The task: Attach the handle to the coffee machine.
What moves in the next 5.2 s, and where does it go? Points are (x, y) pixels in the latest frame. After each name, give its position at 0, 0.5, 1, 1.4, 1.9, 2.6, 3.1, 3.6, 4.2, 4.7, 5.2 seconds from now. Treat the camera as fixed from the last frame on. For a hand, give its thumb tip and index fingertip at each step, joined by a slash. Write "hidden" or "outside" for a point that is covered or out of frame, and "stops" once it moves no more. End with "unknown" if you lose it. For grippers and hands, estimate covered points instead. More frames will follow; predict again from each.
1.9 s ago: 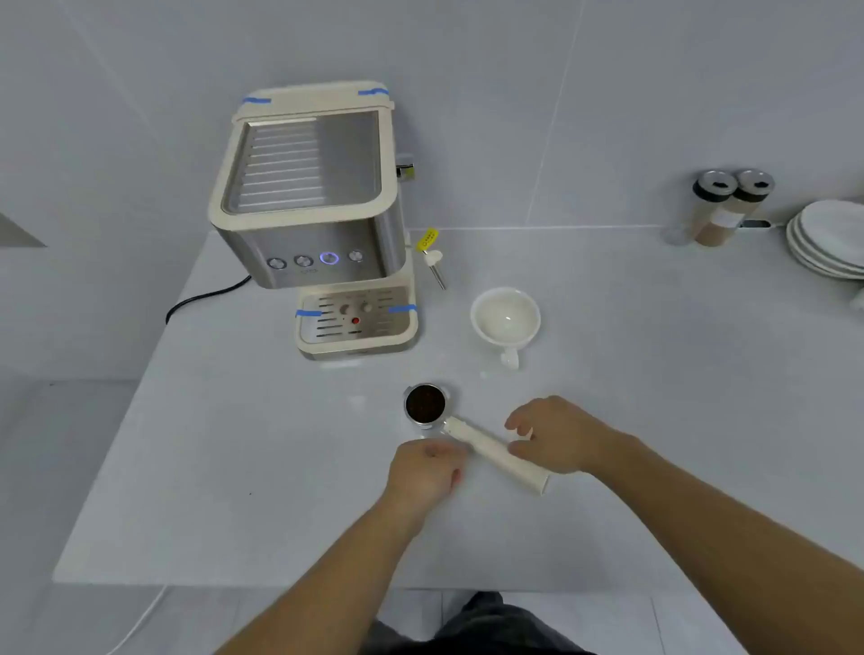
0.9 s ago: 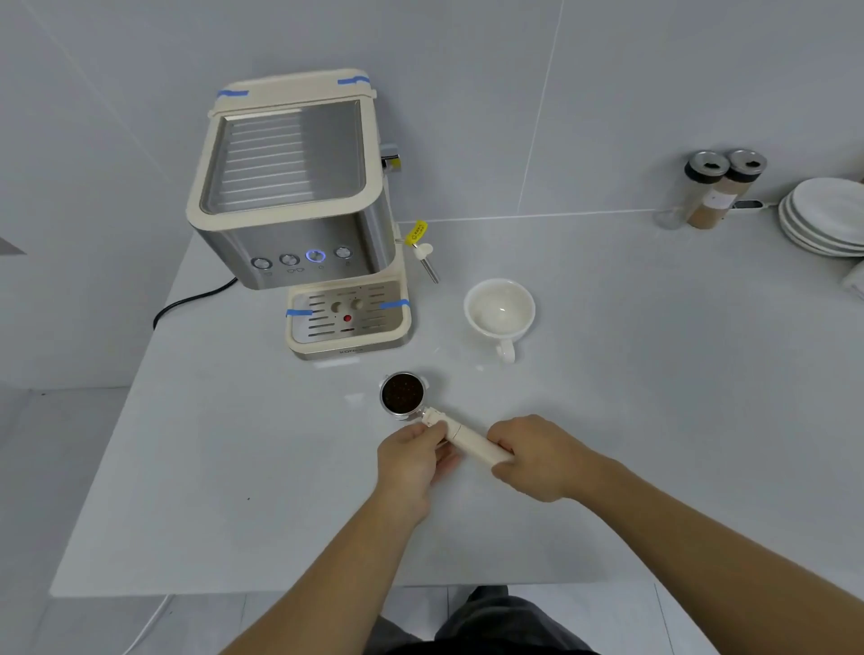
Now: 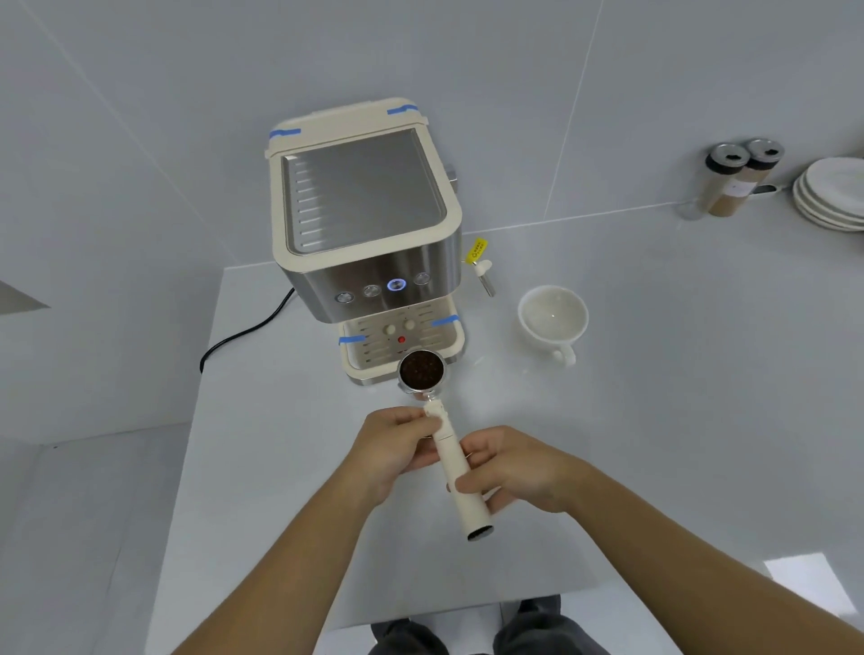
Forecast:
portafilter with cream handle: (448, 444) (421, 414) (406, 366) (393, 345) (383, 338) (356, 338) (338, 330) (330, 329) (331, 332) (306, 307) (327, 329)
left hand: (438, 424)/(444, 420) (373, 344)/(382, 340) (394, 214)/(386, 180) (393, 213)/(386, 180) (394, 212)/(390, 181) (391, 214)/(387, 183) (394, 215)/(390, 176) (393, 215)/(390, 183) (393, 212)/(390, 179) (393, 213)/(386, 185) (391, 215)/(369, 214)
right hand: (458, 488)/(445, 469) (426, 459)/(417, 438) (403, 404)/(398, 383) (389, 383)/(385, 358) (373, 374)/(370, 351) (323, 365)/(343, 344) (299, 351)/(323, 333) (292, 347)/(319, 328) (296, 351)/(319, 332) (271, 315)/(300, 302) (294, 346)/(316, 328)

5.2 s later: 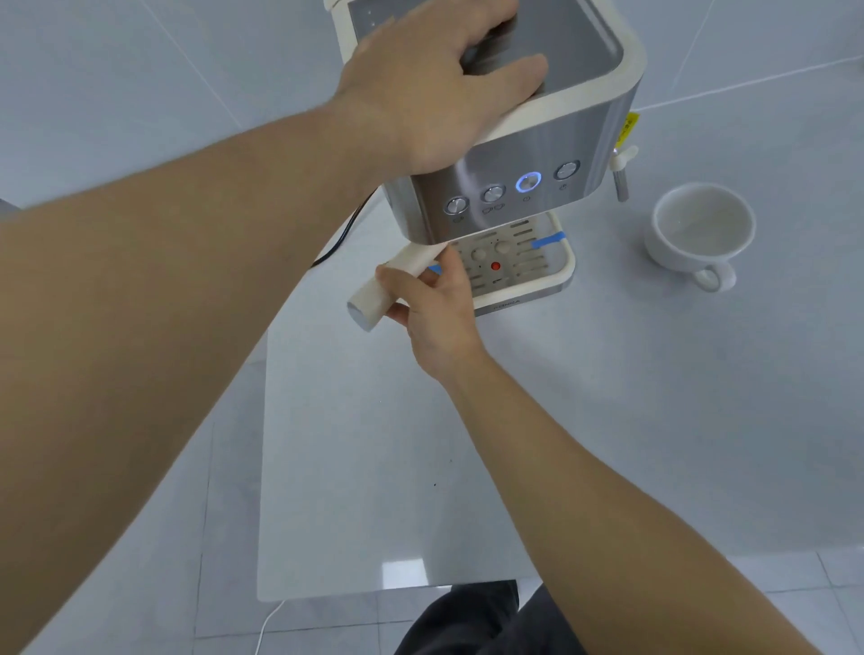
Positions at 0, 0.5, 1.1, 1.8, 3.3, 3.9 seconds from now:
portafilter with cream handle: (417, 255) (411, 254) (393, 233) (445, 257) (509, 255) hidden
left hand: (535, 60)/(488, 72) (535, 58)/(493, 64) (535, 60)/(498, 68) (538, 57)/(508, 63) (533, 64)/(502, 40) (717, 206)/(722, 187)
right hand: (380, 278)/(403, 255) (371, 275)/(397, 254) (352, 243)/(367, 235) (409, 299)/(418, 265) (539, 304)/(520, 299) (817, 159)/(774, 162)

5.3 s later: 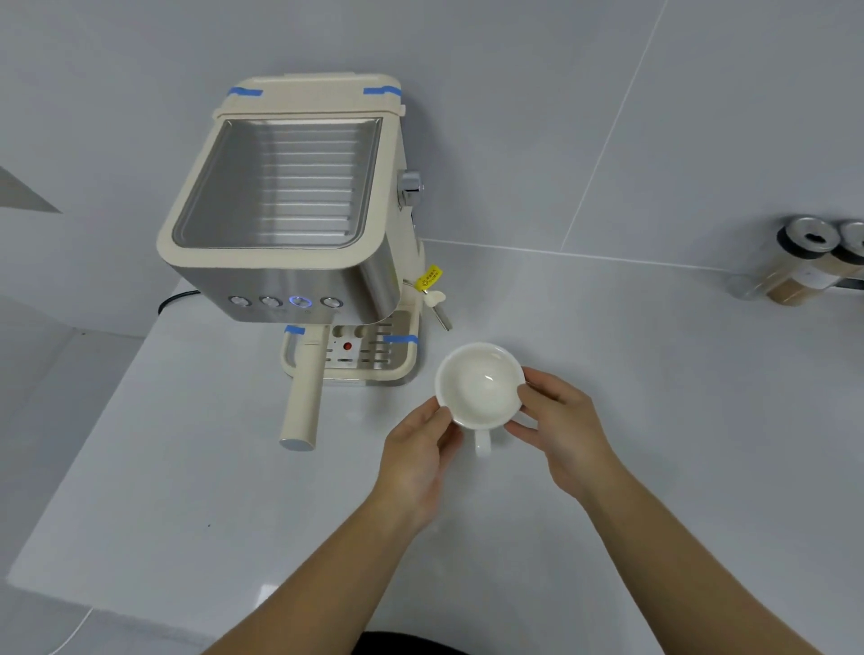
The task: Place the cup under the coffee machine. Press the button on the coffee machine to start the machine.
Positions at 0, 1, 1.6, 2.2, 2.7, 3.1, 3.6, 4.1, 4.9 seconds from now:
white cup: (479, 388) (366, 339) (355, 334) (353, 330) (359, 335) stops
left hand: (454, 406)/(464, 392) (365, 372)/(355, 351) (369, 377)/(350, 341) (373, 372)/(352, 341) (393, 424)/(383, 390) (272, 389)/(281, 365) (203, 272)/(236, 218) (195, 267)/(249, 202) (196, 268)/(251, 202)
right hand: (516, 392)/(507, 369) (400, 343)/(393, 330) (379, 332)/(366, 327) (374, 333)/(361, 324) (394, 371)/(387, 379) (382, 290)/(371, 267) (295, 302)/(306, 242) (297, 305)/(312, 225) (291, 300)/(310, 221)

